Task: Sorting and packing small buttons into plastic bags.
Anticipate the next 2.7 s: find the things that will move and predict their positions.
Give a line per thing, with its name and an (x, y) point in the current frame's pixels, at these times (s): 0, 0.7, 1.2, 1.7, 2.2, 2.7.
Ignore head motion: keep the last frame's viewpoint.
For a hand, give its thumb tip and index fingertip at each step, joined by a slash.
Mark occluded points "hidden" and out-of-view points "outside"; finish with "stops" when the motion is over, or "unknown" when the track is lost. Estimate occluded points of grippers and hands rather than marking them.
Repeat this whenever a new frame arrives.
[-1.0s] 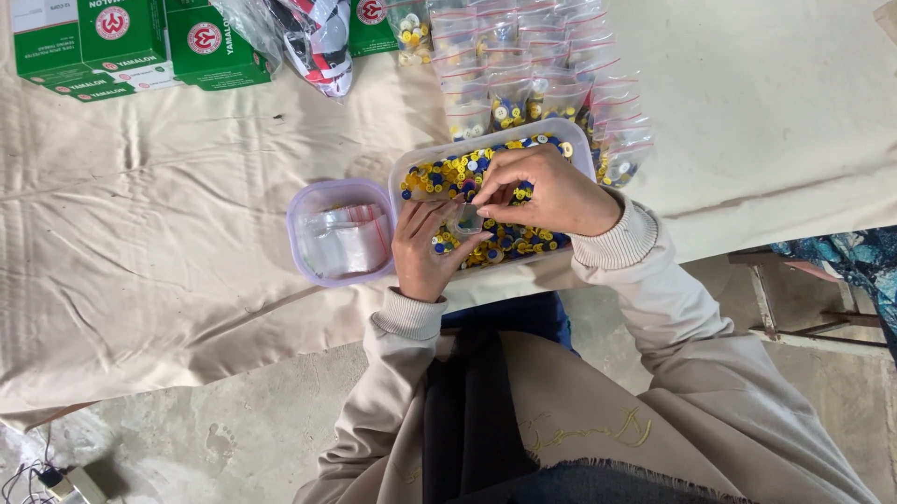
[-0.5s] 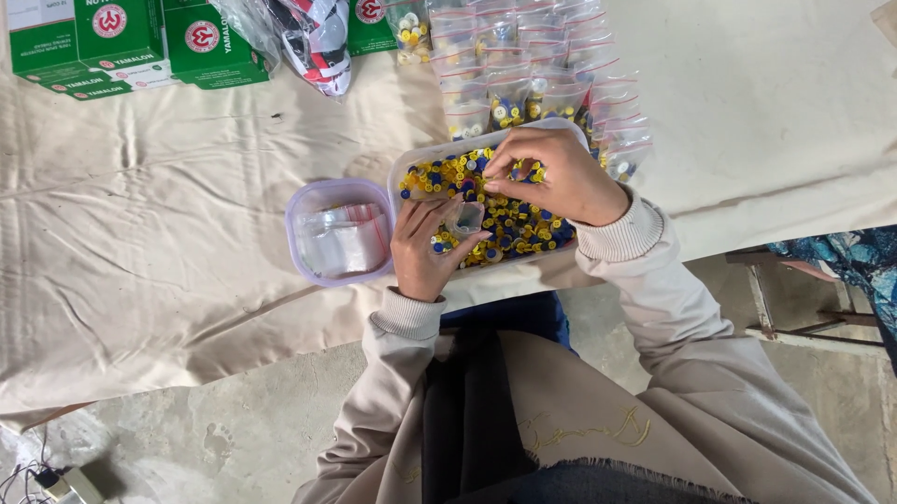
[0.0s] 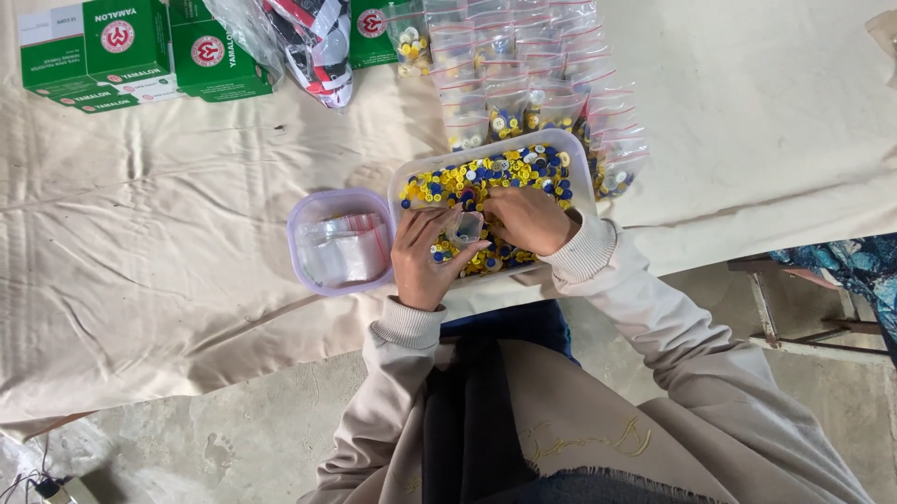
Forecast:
small yellow button: hidden (494, 213) (468, 218) (466, 232) stops
right hand: (492, 224)/(493, 218) (499, 209)/(492, 203) (473, 223)/(466, 215) (510, 169)/(509, 154) (524, 190)/(521, 178) (502, 202)/(503, 198)

